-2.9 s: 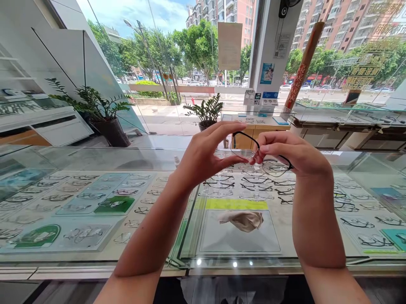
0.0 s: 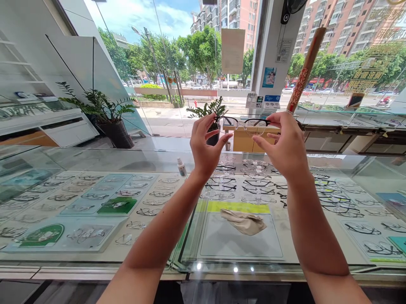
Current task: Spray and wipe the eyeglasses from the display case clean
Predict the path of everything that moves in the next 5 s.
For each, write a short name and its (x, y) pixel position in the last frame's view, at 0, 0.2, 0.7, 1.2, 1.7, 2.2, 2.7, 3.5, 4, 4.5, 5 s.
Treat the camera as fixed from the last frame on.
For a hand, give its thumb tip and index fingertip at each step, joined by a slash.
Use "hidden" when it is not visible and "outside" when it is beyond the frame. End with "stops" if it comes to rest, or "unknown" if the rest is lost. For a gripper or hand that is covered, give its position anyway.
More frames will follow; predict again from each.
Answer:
black half-rim eyeglasses: (242, 124) (243, 125) (242, 125) (241, 127) (241, 127) (238, 130) (240, 129) (234, 126) (235, 128) (238, 130) (245, 138)
left hand: (232, 137)/(217, 115) (234, 138)/(217, 117) (234, 136)/(217, 115) (236, 135)/(216, 119) (236, 137)/(215, 119) (234, 137)/(214, 123) (235, 138)/(212, 118) (229, 134)/(209, 112) (230, 136)/(213, 116) (232, 138)/(218, 117) (244, 148)/(242, 119)
right hand: (255, 137)/(263, 119) (256, 137)/(263, 119) (255, 137)/(263, 120) (253, 139)/(261, 124) (251, 141)/(259, 128) (252, 140)/(257, 124) (264, 121)/(256, 128) (263, 123)/(264, 125) (263, 124)/(262, 122) (265, 127)/(260, 120) (248, 144)/(249, 144)

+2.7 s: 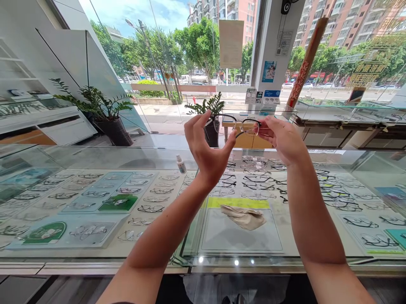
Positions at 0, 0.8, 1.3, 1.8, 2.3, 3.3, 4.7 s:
black half-rim eyeglasses: (239, 124) (234, 121) (235, 123) (237, 125) (245, 133) (251, 137) (296, 175)
left hand: (235, 134)/(211, 112) (229, 129)/(208, 107) (230, 131)/(211, 110) (232, 133)/(217, 111) (244, 143)/(242, 113) (249, 148)/(238, 108) (235, 150)/(239, 151)
right hand: (264, 116)/(256, 123) (263, 118)/(264, 119) (263, 118)/(262, 116) (265, 122)/(261, 114) (248, 139)/(249, 139) (251, 140)/(252, 140) (297, 167)/(298, 168)

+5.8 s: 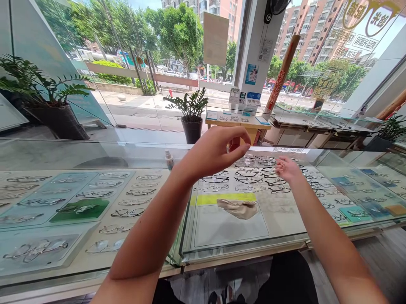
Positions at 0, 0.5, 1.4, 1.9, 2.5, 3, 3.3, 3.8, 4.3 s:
dark thin-framed eyeglasses with tag: hidden hidden (248, 153) (237, 165) (238, 166) (238, 166) (239, 171) (245, 163) (246, 163)
left hand: (247, 147)/(248, 151) (247, 149)/(249, 152) (236, 147)/(235, 154) (236, 162)/(233, 167) (239, 166)/(234, 168) (236, 164)/(232, 166) (217, 156)/(219, 157) (238, 170)/(242, 164) (241, 171)/(241, 167)
right hand: (277, 157)/(278, 160) (267, 161)/(268, 158) (253, 154)/(249, 153) (241, 167)/(234, 166) (243, 164)/(242, 164) (241, 166)/(241, 168) (241, 170)/(243, 172) (249, 160)/(247, 162) (249, 160)/(248, 163)

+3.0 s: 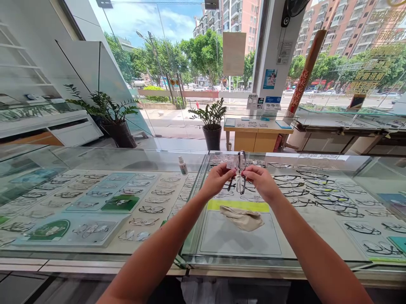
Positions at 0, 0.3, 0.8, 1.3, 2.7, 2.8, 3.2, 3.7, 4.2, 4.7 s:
dark thin-framed eyeglasses with tag: (240, 172) (243, 178) (247, 170) (247, 170) (266, 156) (266, 157) (266, 156) (260, 160) stops
small spray bottle: (183, 165) (183, 165) (183, 165) (183, 165) (182, 161) (182, 161) (190, 156) (226, 176) stops
left hand: (238, 170)/(235, 172) (221, 162)/(224, 162) (240, 177)/(244, 171) (243, 179)/(243, 174) (194, 160)/(176, 152) (193, 163)/(181, 155) (195, 150)/(198, 156) (232, 165)/(235, 163) (232, 170)/(233, 159) (230, 167)/(232, 161)
right hand: (243, 172)/(244, 175) (244, 177)/(246, 179) (251, 167)/(250, 168) (250, 167)/(250, 170) (270, 156)/(267, 157) (270, 156)/(267, 157) (269, 157)/(268, 158) (262, 159)/(262, 160) stops

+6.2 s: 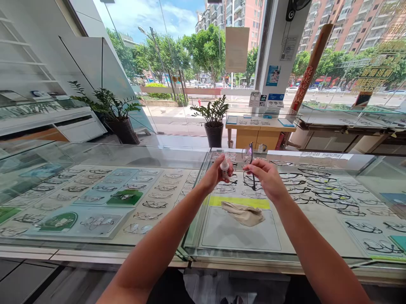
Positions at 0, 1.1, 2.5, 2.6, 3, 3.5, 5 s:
dark thin-framed eyeglasses with tag: (250, 165) (254, 162) (257, 162) (259, 161) (263, 159) (262, 159) (246, 171)
beige cleaning cloth: (244, 214) (244, 214) (244, 214) (244, 214) (253, 219) (251, 219) (228, 171)
small spray bottle: (224, 168) (232, 176) (186, 161) stops
left hand: (225, 153)/(229, 171) (240, 168)/(234, 182) (187, 158)/(174, 152) (187, 154)/(171, 144) (254, 229)/(254, 220) (253, 219)/(249, 215) (229, 155)/(223, 158)
right hand: (248, 166)/(249, 168) (252, 161)/(252, 164) (258, 159)/(256, 162) (261, 157)/(259, 160) (265, 156)/(262, 158) (264, 156)/(261, 159) (246, 169)/(247, 174)

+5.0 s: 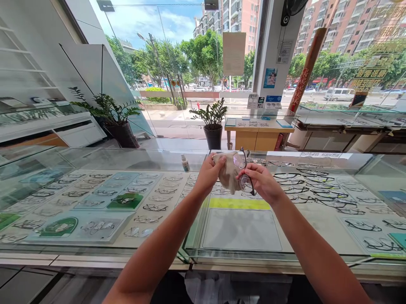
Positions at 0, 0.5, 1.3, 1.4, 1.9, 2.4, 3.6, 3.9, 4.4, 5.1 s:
dark thin-framed eyeglasses with tag: (245, 171) (241, 173) (240, 175) (240, 175) (242, 173) (242, 175) (241, 175) (237, 180) stops
left hand: (228, 156)/(223, 159) (231, 159)/(224, 163) (235, 165)/(227, 161) (237, 166)/(232, 163) (236, 163)/(239, 166) (242, 170)/(238, 167) (241, 171)/(240, 165) (231, 158)/(232, 170) (240, 167)/(237, 166) (237, 163)/(234, 168)
right hand: (245, 170)/(245, 174) (238, 174)/(238, 177) (238, 175)/(241, 179) (238, 175)/(241, 180) (241, 173)/(240, 176) (239, 174)/(240, 177) (241, 174)/(237, 175) (235, 178)/(234, 181) (237, 175)/(235, 177) (234, 177)/(233, 179)

